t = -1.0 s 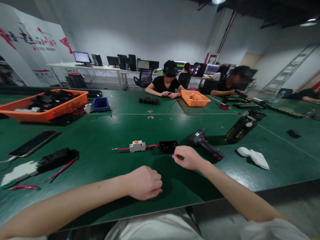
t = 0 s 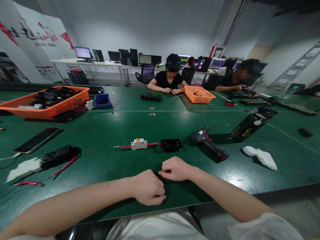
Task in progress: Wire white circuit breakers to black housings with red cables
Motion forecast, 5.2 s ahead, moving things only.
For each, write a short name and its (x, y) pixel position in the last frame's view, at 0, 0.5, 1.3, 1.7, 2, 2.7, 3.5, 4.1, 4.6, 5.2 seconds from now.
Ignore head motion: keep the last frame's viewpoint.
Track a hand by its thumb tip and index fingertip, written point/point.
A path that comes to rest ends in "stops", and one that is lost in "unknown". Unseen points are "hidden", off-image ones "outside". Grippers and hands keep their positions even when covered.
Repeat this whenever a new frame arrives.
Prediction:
white breaker wired to black housing: (153, 144) (153, 144) (153, 144) (153, 144) (164, 145) (158, 143) (117, 129) (106, 134) (106, 127) (109, 122)
left hand: (163, 198)/(155, 197) (163, 198)/(155, 197) (164, 189)/(157, 189) (156, 151)/(167, 146) (159, 148)/(165, 143) (162, 149)/(163, 142) (122, 126)/(117, 128) (113, 126)/(108, 119) (111, 128)/(113, 120) (112, 128)/(113, 118)
right hand: (160, 173)/(170, 175) (161, 174)/(171, 175) (162, 175)/(169, 176) (161, 174)/(170, 176) (161, 174)/(169, 176) (161, 174)/(170, 175) (160, 175)/(170, 175) (158, 170)/(167, 173) (80, 167)/(91, 164) (55, 153)/(51, 151)

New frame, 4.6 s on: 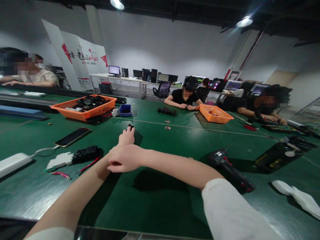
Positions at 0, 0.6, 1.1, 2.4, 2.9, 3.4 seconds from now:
black plastic housing: (85, 155) (82, 154) (129, 149) (173, 162) stops
longer red cable: (89, 166) (89, 166) (89, 166) (89, 166) (75, 164) (57, 161)
right hand: (109, 168)/(116, 166) (86, 151)/(84, 148) (134, 154)/(132, 143) (103, 161)/(103, 160) unknown

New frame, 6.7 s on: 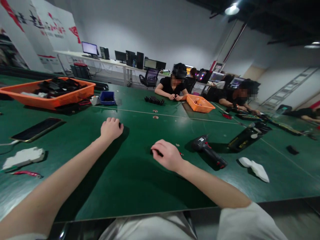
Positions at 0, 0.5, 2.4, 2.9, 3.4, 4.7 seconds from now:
white breaker wired to black housing: (118, 128) (119, 128) (111, 133) (110, 132) (110, 132) (112, 138)
short red cable: (26, 173) (26, 173) (26, 173) (73, 158) (120, 143) (178, 149)
left hand: (122, 124)/(119, 124) (122, 124)/(119, 121) (112, 143)/(114, 139) (110, 143)/(115, 138) (111, 140)/(112, 141) (74, 135)/(64, 133)
right hand: (155, 151)/(152, 151) (174, 152)/(171, 149) (103, 155)/(103, 155) (24, 174)/(24, 181) (122, 148)/(125, 149) (181, 147)/(184, 152)

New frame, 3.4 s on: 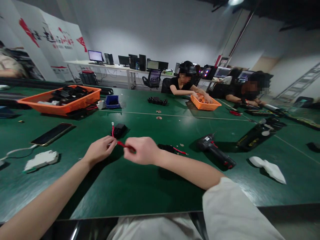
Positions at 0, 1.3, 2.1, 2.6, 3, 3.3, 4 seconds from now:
white breaker wired to black housing: (115, 135) (117, 140) (117, 140) (117, 140) (117, 140) (117, 140) (109, 141)
white circuit breaker: (42, 161) hidden hidden (184, 170) (185, 167) (182, 166) (182, 166)
short red cable: (123, 145) (182, 149) (184, 151) stops
left hand: (116, 142)/(117, 143) (83, 138)/(75, 137) unknown
right hand: (126, 150)/(129, 151) (185, 148)/(188, 153) (190, 143)/(192, 150) (190, 143)/(191, 149) (190, 144)/(191, 150) (188, 144)/(190, 151) (185, 148)/(187, 153)

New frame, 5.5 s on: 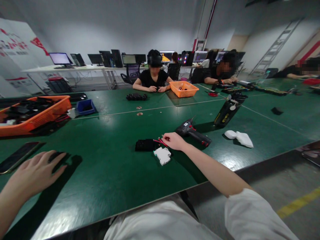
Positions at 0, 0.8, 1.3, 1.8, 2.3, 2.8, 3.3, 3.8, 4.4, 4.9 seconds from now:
white breaker wired to black housing: (50, 163) (30, 179) stops
black plastic housing: (147, 145) (143, 144) (138, 137) (137, 136) (141, 138) (140, 137) (139, 136) (147, 135) (153, 132) (153, 132)
white circuit breaker: (162, 155) (162, 155) (162, 155) (162, 155) (162, 155) (162, 155) (162, 155) (162, 155) (154, 153) (146, 149)
longer red cable: (160, 142) (160, 142) (160, 142) (158, 144) (161, 135) (164, 135) (164, 135) (162, 135) (163, 133) (163, 132)
short red cable: (162, 141) (161, 140) (164, 136) (162, 139) (164, 134) (164, 131) (165, 132) (164, 132) hidden hidden
left hand: (65, 166)/(69, 154) (139, 150)/(141, 140) (137, 142)/(134, 134) (134, 141)/(132, 132) (136, 143)/(137, 134) (136, 143)/(136, 134) (133, 141)/(131, 133) (136, 142)/(140, 135) (152, 165)/(156, 155) (145, 157)/(147, 140)
right hand: (162, 140)/(165, 143) (164, 143)/(164, 143) (165, 136)/(164, 137) (165, 142)/(165, 142) (165, 136)/(168, 138) (168, 131)/(169, 132) (169, 137)/(171, 138) (162, 135)/(162, 135) (161, 139)/(158, 134) (161, 146)/(161, 146)

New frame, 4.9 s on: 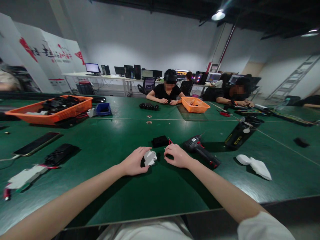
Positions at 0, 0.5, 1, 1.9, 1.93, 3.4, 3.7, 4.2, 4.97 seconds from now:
white circuit breaker: (150, 158) (151, 158) (152, 158) (151, 154) (151, 154) (152, 154) (152, 154) (154, 156) (168, 149)
short red cable: hidden hidden (173, 145) (171, 146) (171, 146) (156, 165) (143, 166) (132, 147) (142, 151)
left hand: (148, 166)/(153, 149) (150, 168)/(154, 147) (152, 168)/(154, 148) (151, 163)/(151, 143) (151, 163)/(151, 143) (148, 164)/(152, 161) (144, 155)/(145, 156) (138, 143)/(139, 148) (145, 151)/(147, 150)
right hand: (166, 158)/(166, 157) (168, 152)/(167, 152) (176, 148)/(176, 146) (174, 149)/(176, 150) (174, 149)/(176, 150) (162, 168)/(162, 170) (160, 162)/(158, 150) (160, 161)/(158, 156) (165, 154)/(166, 150)

